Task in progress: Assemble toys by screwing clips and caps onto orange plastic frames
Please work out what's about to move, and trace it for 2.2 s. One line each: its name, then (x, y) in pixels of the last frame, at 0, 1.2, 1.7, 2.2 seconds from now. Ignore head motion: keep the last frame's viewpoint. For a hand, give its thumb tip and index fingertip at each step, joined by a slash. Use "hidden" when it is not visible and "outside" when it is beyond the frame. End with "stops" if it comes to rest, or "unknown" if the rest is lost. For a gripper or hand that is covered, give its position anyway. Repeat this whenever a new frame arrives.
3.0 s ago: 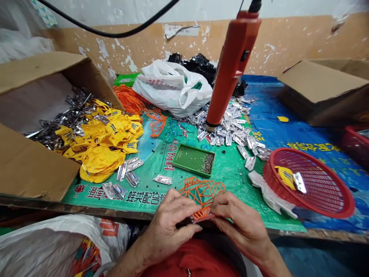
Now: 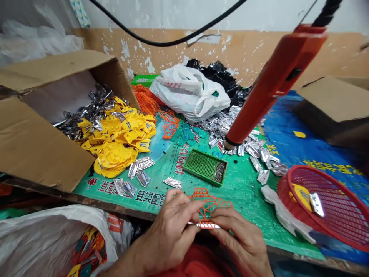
orange electric screwdriver: (271, 86) (271, 86) (255, 106) (250, 126)
orange plastic frame: (208, 205) (198, 209) stops
silver clip: (208, 225) (200, 197) (199, 196) (201, 195)
left hand: (196, 221)/(212, 210) (203, 203)/(204, 206) (200, 202)/(199, 209) (209, 200)/(207, 205)
right hand: (214, 229)/(208, 227) (252, 113)/(275, 82) (221, 122)/(232, 123) (218, 139)/(226, 142)

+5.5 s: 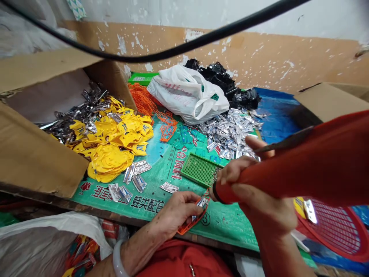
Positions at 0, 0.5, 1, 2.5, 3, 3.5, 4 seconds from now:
orange electric screwdriver: hidden (266, 144) (255, 145) (290, 192) (280, 199) (276, 198) (273, 208)
orange plastic frame: (195, 218) (199, 211) (197, 216) (197, 215) (197, 216) stops
left hand: (204, 211)/(205, 208) (207, 211)/(206, 208) (204, 211)/(205, 200) (208, 232)/(213, 201) (207, 231)/(212, 198) (207, 230)/(211, 197) (208, 228)/(214, 204)

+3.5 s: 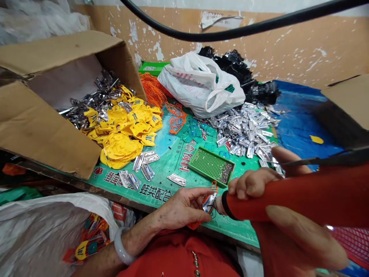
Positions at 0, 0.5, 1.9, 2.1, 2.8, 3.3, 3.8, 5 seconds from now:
orange electric screwdriver: (303, 199) (300, 208) (307, 158) (301, 137) (281, 58) stops
orange plastic frame: (204, 209) (205, 210) (218, 212) (209, 207) (187, 205) (150, 192) (169, 188) (190, 192)
silver clip: (209, 202) (210, 203) (210, 209) (202, 202) (171, 205) (150, 207) hidden hidden
silver clip: (176, 179) (176, 179) (176, 179) (176, 179) (176, 179) (176, 181) (200, 184) (220, 195)
left hand: (215, 223)/(219, 192) (215, 221)/(222, 198) (210, 231)/(221, 206) (205, 207)/(208, 200) (182, 201)/(188, 187) (150, 196)/(155, 186) (176, 199)/(184, 184) (179, 181)/(195, 187)
right hand: (272, 205)/(284, 161) (236, 205)/(265, 165) (259, 164)/(265, 153) unknown

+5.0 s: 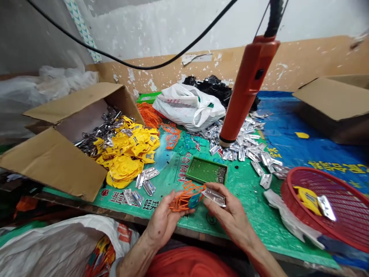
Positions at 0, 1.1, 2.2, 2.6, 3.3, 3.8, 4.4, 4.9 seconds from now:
orange plastic frame: (187, 198) (196, 202) (208, 200) (215, 205) (214, 210) (220, 212) (219, 216) (217, 215)
silver clip: (214, 197) hidden (211, 217) (217, 231) (215, 236) (218, 232) (218, 236) (215, 236)
left hand: (176, 189)/(190, 193) (207, 216)/(208, 217) (201, 221)/(214, 214) (200, 230)/(222, 223) (198, 235)/(224, 238) (201, 227)/(219, 225) (212, 237)/(214, 236) (206, 231)/(208, 236)
right hand: (206, 198)/(204, 189) (217, 208)/(204, 203) (219, 215)/(216, 215) (229, 229)/(222, 222) (227, 233)/(220, 227) (231, 231)/(222, 225) (229, 236)/(222, 227) (226, 235)/(218, 228)

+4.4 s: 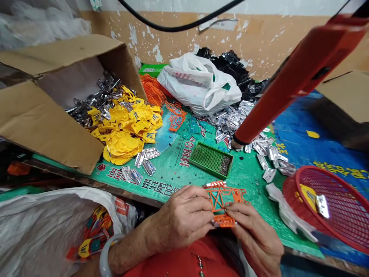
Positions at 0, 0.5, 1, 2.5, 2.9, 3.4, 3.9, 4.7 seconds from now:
orange plastic frame: (224, 204) (222, 203) (219, 201) (187, 179) (199, 175) (199, 165) (197, 165) (182, 170)
green screw tray: (211, 160) (211, 160) (211, 160) (212, 160) (214, 159) (218, 159) (218, 161) (215, 172)
silver clip: (222, 224) (218, 223) (218, 221) (186, 178) (196, 173) (195, 160) (193, 160) (176, 167)
left hand: (216, 224)/(217, 223) (209, 217)/(210, 222) (207, 217)/(212, 223) (180, 182)/(188, 180) (194, 173)/(197, 174) (198, 159)/(201, 158) (195, 160)/(198, 159) (177, 167)/(177, 163)
right hand: (232, 223)/(226, 215) (230, 223)/(222, 216) (225, 223)/(218, 217) (212, 152)/(212, 162) (217, 151)/(219, 164) (226, 151)/(221, 162) (237, 154)/(230, 155) (232, 173)/(227, 159)

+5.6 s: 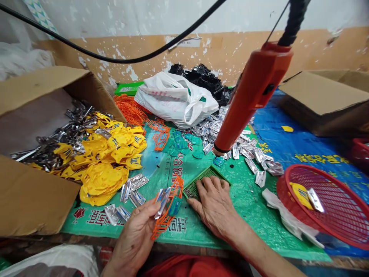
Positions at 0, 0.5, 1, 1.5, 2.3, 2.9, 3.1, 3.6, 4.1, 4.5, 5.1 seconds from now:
orange electric screwdriver: (250, 99) (250, 99) (250, 99) (250, 99) (250, 99) (250, 99) (256, 83) (233, 130) (232, 134) (230, 137) (230, 138)
orange plastic frame: (168, 206) (167, 203) (170, 196) (171, 195) (160, 196) (171, 202) (174, 202) (177, 203) stops
silver clip: (163, 202) (160, 196) (161, 191) (161, 191) (153, 192) (170, 201) (172, 205) (173, 205) stops
left hand: (164, 200)/(165, 194) (163, 197)/(164, 192) (164, 193)/(168, 187) (162, 193)/(164, 188) (155, 192)/(158, 187) (171, 206)/(177, 214) (174, 207)/(174, 224) (176, 206)/(182, 217) (178, 206)/(183, 206) stops
right hand: (188, 199)/(195, 188) (190, 205)/(190, 195) (188, 204)/(188, 198) (186, 207)/(185, 199) (210, 213)/(208, 202) (248, 158)/(270, 122) (229, 130)/(237, 101) (196, 158)/(203, 150) (197, 152)/(205, 152) (197, 153)/(204, 152) (196, 154)/(203, 156)

